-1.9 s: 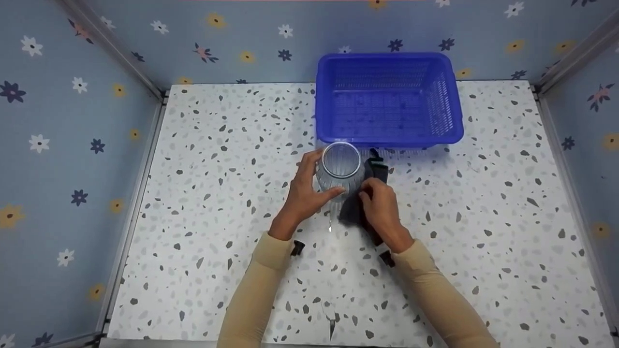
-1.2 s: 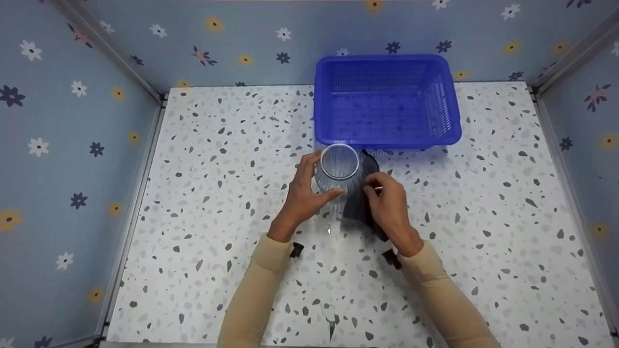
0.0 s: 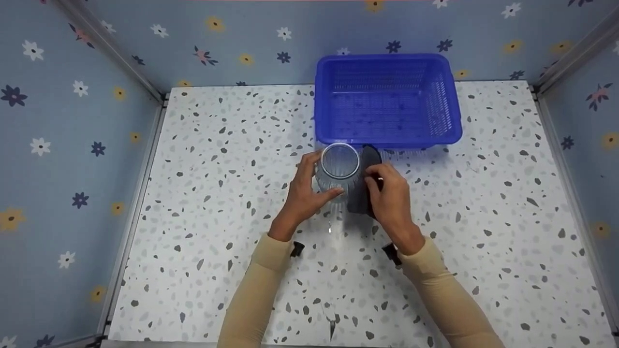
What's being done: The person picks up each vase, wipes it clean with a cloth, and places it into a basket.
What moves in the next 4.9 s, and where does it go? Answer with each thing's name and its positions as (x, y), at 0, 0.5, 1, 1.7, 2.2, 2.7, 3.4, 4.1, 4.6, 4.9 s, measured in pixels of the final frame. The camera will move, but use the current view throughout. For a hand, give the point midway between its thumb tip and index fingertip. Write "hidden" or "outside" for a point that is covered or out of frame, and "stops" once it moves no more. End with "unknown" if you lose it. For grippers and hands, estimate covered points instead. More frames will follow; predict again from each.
dark grey cloth: (365, 183) (363, 192) (360, 196) (364, 183) (362, 181) (362, 192) (362, 190) (362, 183) stops
right hand: (359, 170) (357, 181) (354, 184) (360, 170) (357, 167) (357, 182) (360, 178) (358, 172) (357, 171) (354, 167)

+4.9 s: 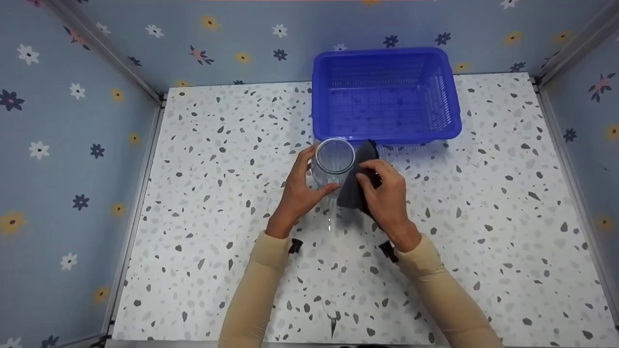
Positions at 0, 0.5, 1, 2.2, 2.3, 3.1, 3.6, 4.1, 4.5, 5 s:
dark grey cloth: (357, 178) (360, 182) (358, 190) (358, 179) (358, 179) (357, 190) (356, 193) (358, 179) stops
right hand: (351, 165) (355, 169) (351, 180) (354, 164) (354, 165) (353, 179) (352, 179) (353, 164) (352, 163) (355, 168)

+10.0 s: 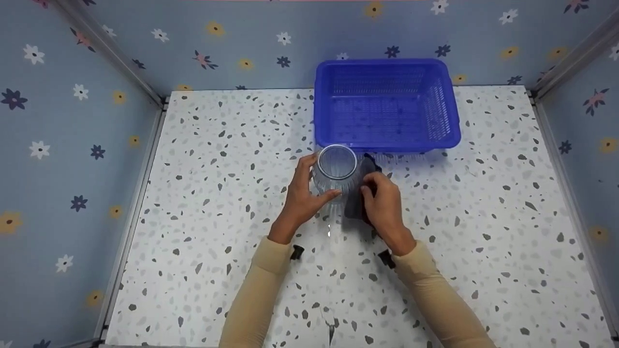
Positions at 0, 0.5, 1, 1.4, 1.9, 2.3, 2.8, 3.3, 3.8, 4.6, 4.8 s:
right hand: (356, 178) (351, 185) (357, 176) (355, 165) (357, 169) (356, 179) (352, 184) (358, 171) (355, 165) (357, 176) (355, 180)

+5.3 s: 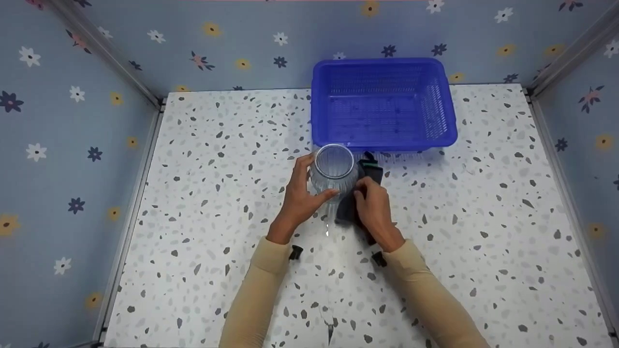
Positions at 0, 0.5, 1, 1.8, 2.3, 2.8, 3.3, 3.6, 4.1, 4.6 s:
dark grey cloth: (356, 195) (359, 188) (357, 179) (359, 187) (355, 197) (358, 187) (357, 180) stops
right hand: (349, 183) (355, 175) (352, 165) (355, 177) (349, 184) (355, 175) (352, 166) stops

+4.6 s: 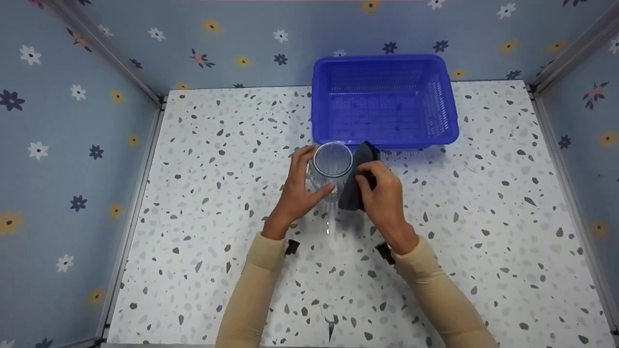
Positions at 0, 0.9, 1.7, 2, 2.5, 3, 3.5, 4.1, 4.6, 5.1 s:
dark grey cloth: (356, 178) (357, 184) (354, 194) (356, 185) (354, 178) (357, 184) (354, 192) (356, 181) (355, 179) (357, 185)
right hand: (352, 167) (353, 175) (348, 184) (352, 174) (349, 166) (352, 175) (347, 184) (352, 170) (349, 167) (353, 176)

